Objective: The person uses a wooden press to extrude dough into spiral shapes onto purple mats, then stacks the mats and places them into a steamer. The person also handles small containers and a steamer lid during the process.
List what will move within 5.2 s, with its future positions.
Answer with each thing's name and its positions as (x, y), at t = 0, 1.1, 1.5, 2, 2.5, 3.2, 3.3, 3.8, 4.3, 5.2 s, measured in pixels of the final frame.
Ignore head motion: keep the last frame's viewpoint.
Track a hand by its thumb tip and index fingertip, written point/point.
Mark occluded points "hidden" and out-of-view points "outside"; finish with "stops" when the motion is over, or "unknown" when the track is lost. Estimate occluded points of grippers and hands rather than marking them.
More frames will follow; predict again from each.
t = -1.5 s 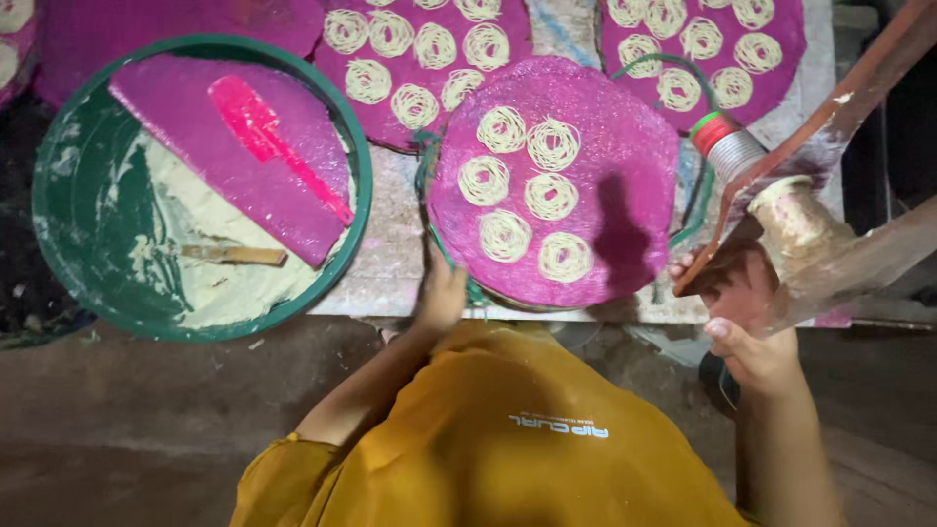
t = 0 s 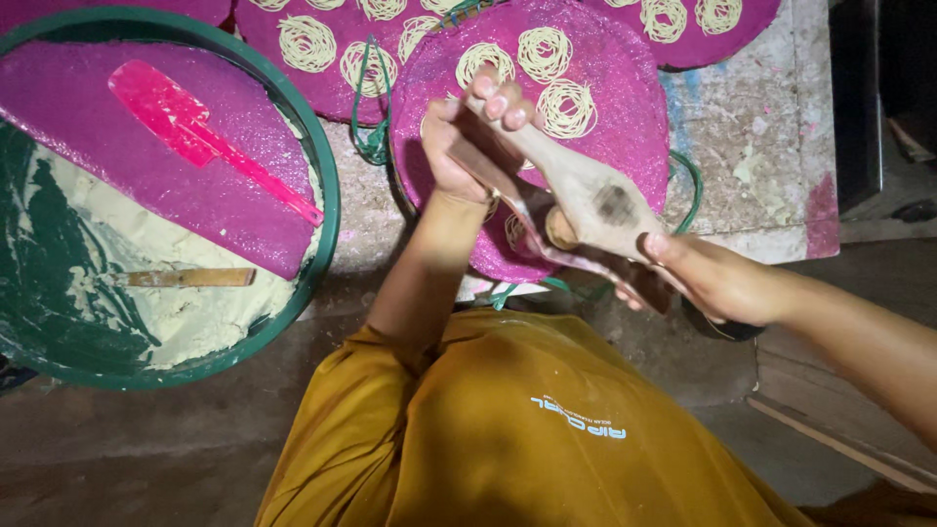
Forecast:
wooden dough press: (586, 212) (591, 199) (621, 204) (600, 160) (589, 157) (614, 137) (628, 128) (657, 219) (677, 185) (697, 165)
left hand: (451, 104)/(479, 99) (506, 164)/(523, 181) (498, 197)/(513, 159) (476, 44)/(505, 55) (471, 39)/(496, 50) (532, 126)/(544, 126) (531, 156)/(532, 113) (533, 78)/(583, 94) (540, 71)/(571, 110) (599, 117)/(617, 157)
right hand: (655, 237)/(622, 289) (649, 238)/(619, 257) (676, 248)/(619, 266) (647, 186)/(637, 233) (636, 181)/(633, 237) (665, 166)/(649, 205) (670, 160)/(651, 195) (714, 224)/(674, 267) (723, 206)/(720, 243) (747, 192)/(734, 222)

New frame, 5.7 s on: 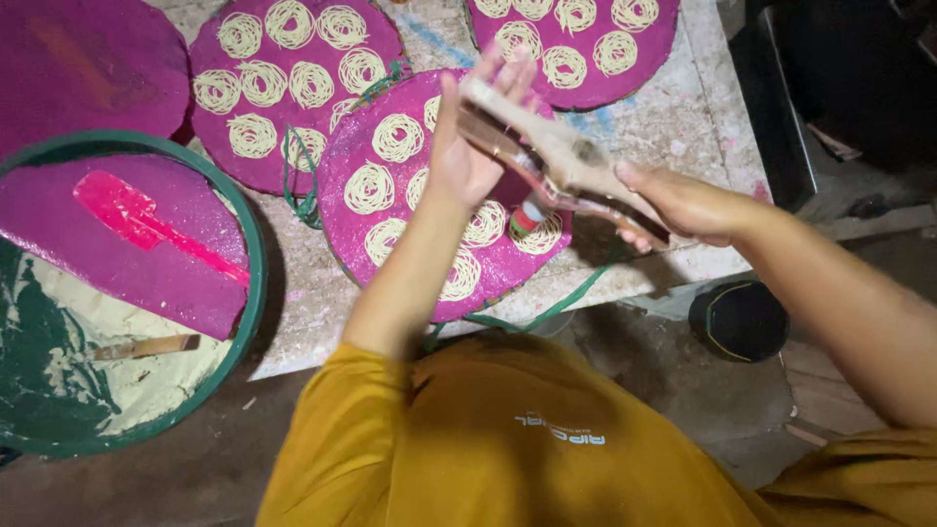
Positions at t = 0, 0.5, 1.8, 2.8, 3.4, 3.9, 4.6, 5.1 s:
wooden dough press: (571, 165) (550, 124) (621, 75) (136, 407) (169, 306) (31, 330) outside outside
wooden dough spatula: (146, 347) (146, 347) (146, 347) hidden hidden hidden hidden (93, 331)
left hand: (454, 85)/(495, 80) (419, 52)/(459, 76) (508, 164)/(519, 101) (143, 412)/(163, 381) (191, 348)/(206, 331) (66, 373)/(84, 340) outside outside
right hand: (631, 162)/(617, 212) (597, 123)/(611, 165) (665, 101)/(658, 134) (334, 489)/(375, 426) (423, 227)/(393, 205) (431, 232)/(408, 221) (74, 361)/(69, 349) outside

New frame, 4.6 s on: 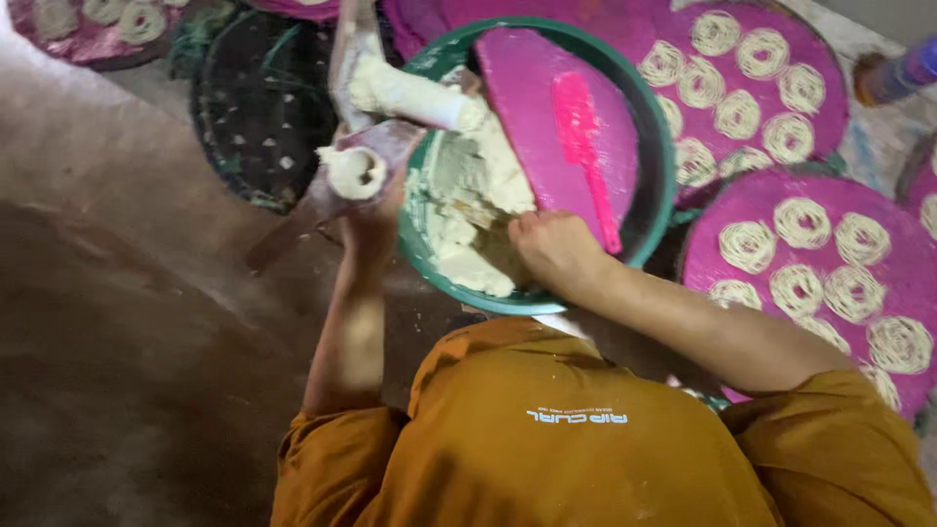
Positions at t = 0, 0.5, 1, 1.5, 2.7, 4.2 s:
wooden dough press: (366, 146) (357, 136) (347, 129) (448, 163) (399, 115) (344, 75)
wooden dough spatula: hidden (456, 202) (556, 275) (485, 174) (528, 169) (505, 218)
left hand: (396, 165)/(379, 140) (391, 156)/(357, 117) (382, 148)/(344, 101) (462, 187)/(470, 125) (390, 123)/(342, 39) (376, 114)/(354, 81)
right hand: (519, 246)/(523, 234) (438, 233)/(431, 210) (558, 260)/(555, 272) (528, 202)/(519, 173) (536, 177)/(525, 165) (531, 240)/(510, 215)

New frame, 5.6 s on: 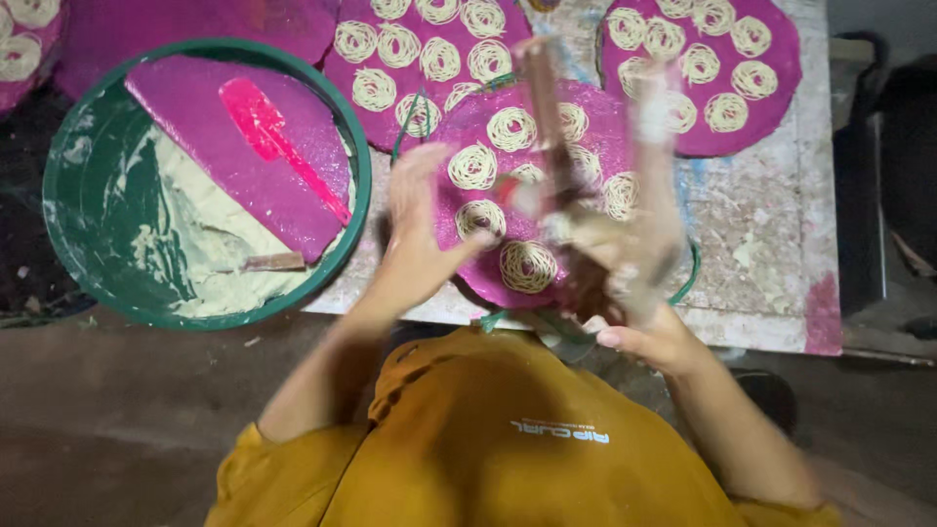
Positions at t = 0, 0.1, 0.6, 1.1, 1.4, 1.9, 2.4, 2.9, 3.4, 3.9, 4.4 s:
wooden dough press: (603, 220) (667, 216) (784, 218) (600, 260) (624, 250) (601, 242) (613, 230) (624, 221) (737, 245) (710, 284) (706, 290)
purple mat on tray with green strings: (534, 193) (534, 193) (524, 194) (511, 195) stops
left hand: (471, 237)/(433, 168) (447, 245)/(385, 208) (395, 178)/(397, 163) (487, 112)/(564, 93) (523, 154)/(549, 132) (493, 155)/(505, 151) (504, 141)/(520, 142) (540, 178)/(557, 205) (506, 280)/(492, 224) (421, 285)/(415, 272) (420, 303)/(399, 283)
right hand: (604, 339)/(587, 259) (634, 327)/(620, 257) (717, 310)/(716, 242) (675, 295)/(604, 314) (691, 265)/(646, 296) (652, 260)/(640, 317) (666, 252)/(660, 315) (681, 252)/(659, 290) (768, 313)/(721, 275) (691, 331)/(756, 319) (651, 298)/(659, 285)

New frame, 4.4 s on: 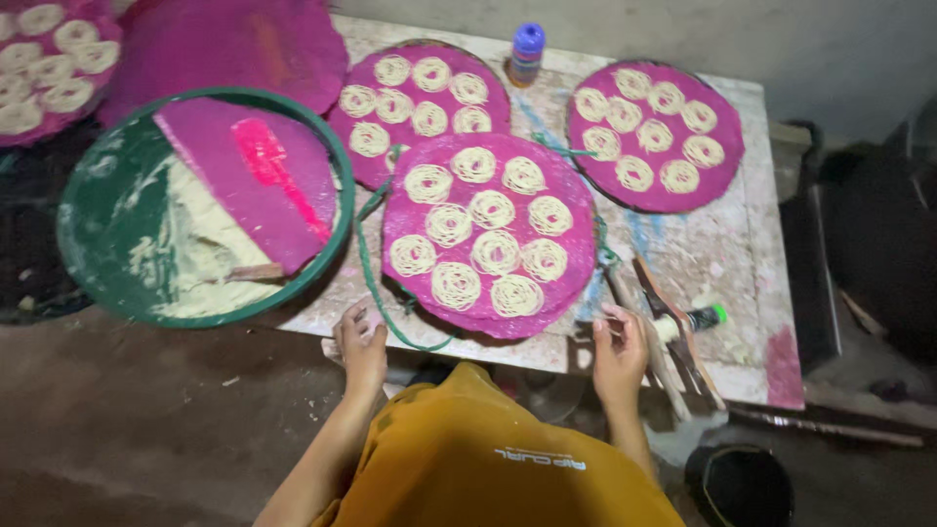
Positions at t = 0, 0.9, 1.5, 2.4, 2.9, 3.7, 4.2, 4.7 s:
small purple cup: (530, 38) (530, 38) (510, 32) (399, 196) (361, 179) stops
small pink cup: hidden hidden hidden (398, 189) (411, 157) (509, 138) stops
small blue cup: (527, 56) (527, 56) (494, 113) (439, 208) (446, 170) (573, 277) (548, 314) (561, 314)
left hand: (383, 323)/(365, 303) (222, 218)/(231, 218) (246, 190)/(228, 184) (353, 230)/(371, 215) (332, 238)/(345, 226) (319, 224)/(336, 216) (337, 231)/(354, 222) (281, 206)/(296, 194)
right hand: (600, 323)/(607, 310) (492, 121)/(491, 118) (485, 42)/(512, 0) (411, 180)/(403, 173) (431, 149)/(429, 137) (564, 245)/(561, 240) (539, 284)/(550, 275) (651, 183)/(652, 183)

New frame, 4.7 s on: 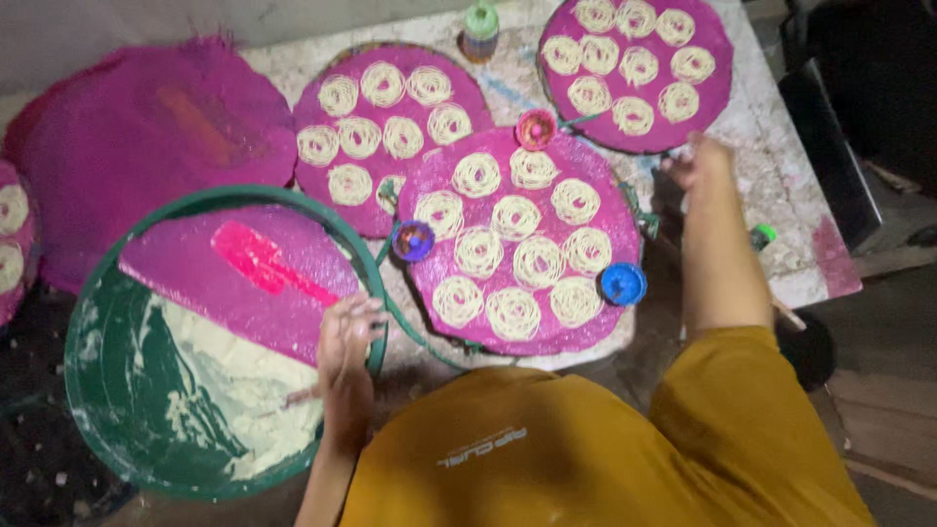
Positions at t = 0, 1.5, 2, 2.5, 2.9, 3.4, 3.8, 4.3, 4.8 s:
purple mat on round tray: (635, 66) (530, 228) (528, 230) stops
small light green cup: (480, 21) (480, 21) (480, 21) (480, 21) (468, 15) (477, 80) (456, 281) (428, 158) (424, 164)
nested dark green and blue cups: (480, 38) (480, 38) (480, 38) (480, 38) (474, 61) (463, 102) (466, 289) (437, 142) (474, 278)
left hand: (361, 322)/(364, 297) (425, 333)/(426, 300) (441, 342)/(434, 311) (406, 311)/(414, 285) (348, 301)/(355, 278) (403, 283)/(398, 247) (479, 316)/(439, 254) (405, 325)/(355, 280) (425, 336)/(406, 295)
right hand: (688, 123)/(686, 121) (650, 229)/(635, 206) (648, 225)/(641, 204) (510, 51)/(520, 14) (455, 37)/outside (484, 106)/(453, 78) (476, 278)/(453, 254) (448, 135)/(443, 121) (472, 265)/(460, 256)

